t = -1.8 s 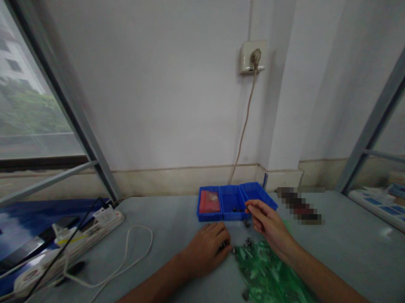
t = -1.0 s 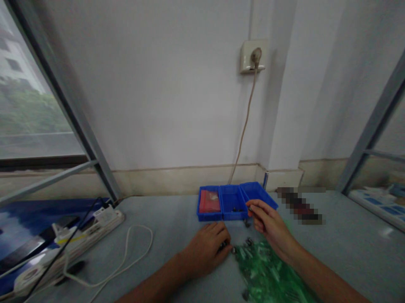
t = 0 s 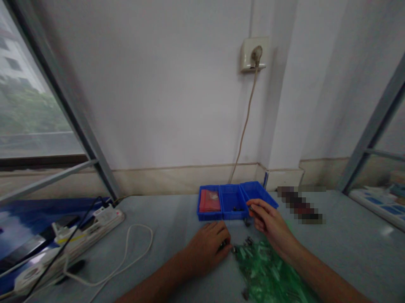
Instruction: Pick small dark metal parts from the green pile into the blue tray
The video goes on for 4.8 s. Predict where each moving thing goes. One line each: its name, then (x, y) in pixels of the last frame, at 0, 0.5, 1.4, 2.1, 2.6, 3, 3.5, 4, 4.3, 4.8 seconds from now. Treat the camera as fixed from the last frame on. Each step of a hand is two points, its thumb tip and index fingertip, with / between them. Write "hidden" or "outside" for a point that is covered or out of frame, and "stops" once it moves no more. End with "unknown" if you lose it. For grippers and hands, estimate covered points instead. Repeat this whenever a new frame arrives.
right hand: (250, 204)/(248, 205) (250, 204)/(248, 204) (250, 205)/(246, 206) (250, 205)/(248, 204) (243, 214)/(245, 209) (242, 213)/(244, 208) (247, 206)/(244, 207) (246, 210)/(247, 205) (247, 209)/(248, 205) (250, 204)/(247, 205)

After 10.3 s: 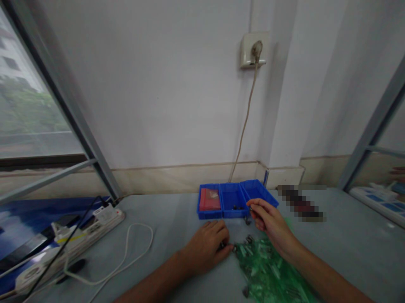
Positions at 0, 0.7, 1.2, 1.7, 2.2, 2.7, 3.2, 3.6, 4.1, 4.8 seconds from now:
small dark metal part: (249, 208) (249, 208) (249, 208) (249, 208) (249, 208) (247, 208) (242, 213) stops
right hand: (250, 204)/(247, 205) (250, 205)/(248, 206) (249, 204)/(247, 205) (250, 204)/(247, 206) (250, 204)/(247, 206) (246, 208)/(247, 206) stops

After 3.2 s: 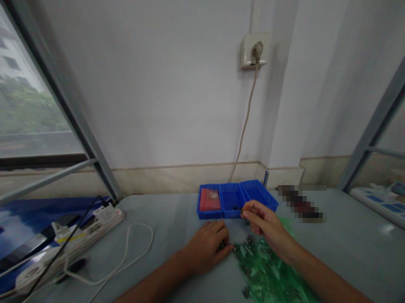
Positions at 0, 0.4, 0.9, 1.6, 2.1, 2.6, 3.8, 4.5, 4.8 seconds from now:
small dark metal part: (242, 213) (244, 211) (244, 210) (243, 211) (250, 208) hidden hidden hidden hidden
small dark metal part: hidden hidden hidden hidden hidden hidden (230, 237) (247, 210) (248, 210)
right hand: (243, 211)/(244, 212) (246, 209)/(245, 212) (244, 209)/(243, 207) (244, 211)/(246, 211) (251, 202)/(250, 205) (247, 211)/(243, 206) (233, 245)/(230, 252) (250, 212)/(243, 210) (252, 211)/(245, 209)

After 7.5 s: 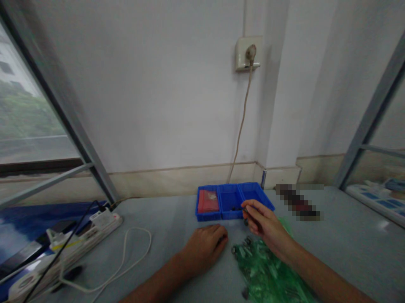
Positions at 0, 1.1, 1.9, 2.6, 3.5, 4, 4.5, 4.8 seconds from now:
small dark metal part: (220, 241) (220, 241) (220, 241) (221, 242) (228, 240) (228, 238) (228, 236) (232, 230)
left hand: (226, 241)/(227, 241) (226, 241)/(227, 241) (226, 242)/(227, 241) (223, 244)/(229, 242) (222, 237)/(219, 239) (220, 235)/(218, 236) stops
right hand: (246, 206)/(242, 207) (248, 203)/(244, 206) (247, 206)/(246, 209) (244, 215)/(238, 204) (232, 241)/(233, 249) (232, 247)/(227, 252) (233, 240)/(226, 245) (237, 221)/(234, 223)

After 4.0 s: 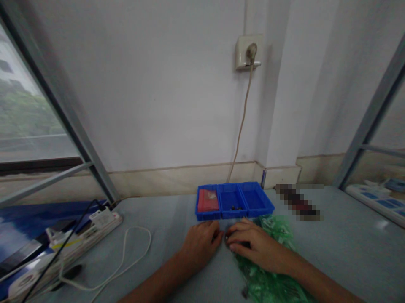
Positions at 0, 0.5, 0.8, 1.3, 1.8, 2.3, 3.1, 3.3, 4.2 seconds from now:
small dark metal part: (227, 237) (228, 235) (231, 230) (237, 221) (242, 213) (240, 216) (239, 216) (241, 219) hidden
right hand: (231, 247)/(226, 251) (233, 240)/(225, 244) (237, 220)/(233, 222) (246, 204)/(248, 216) (242, 209)/(245, 212) (239, 217)/(242, 217) (238, 218)/(237, 215) (239, 221)/(236, 220) (242, 214)/(238, 207)

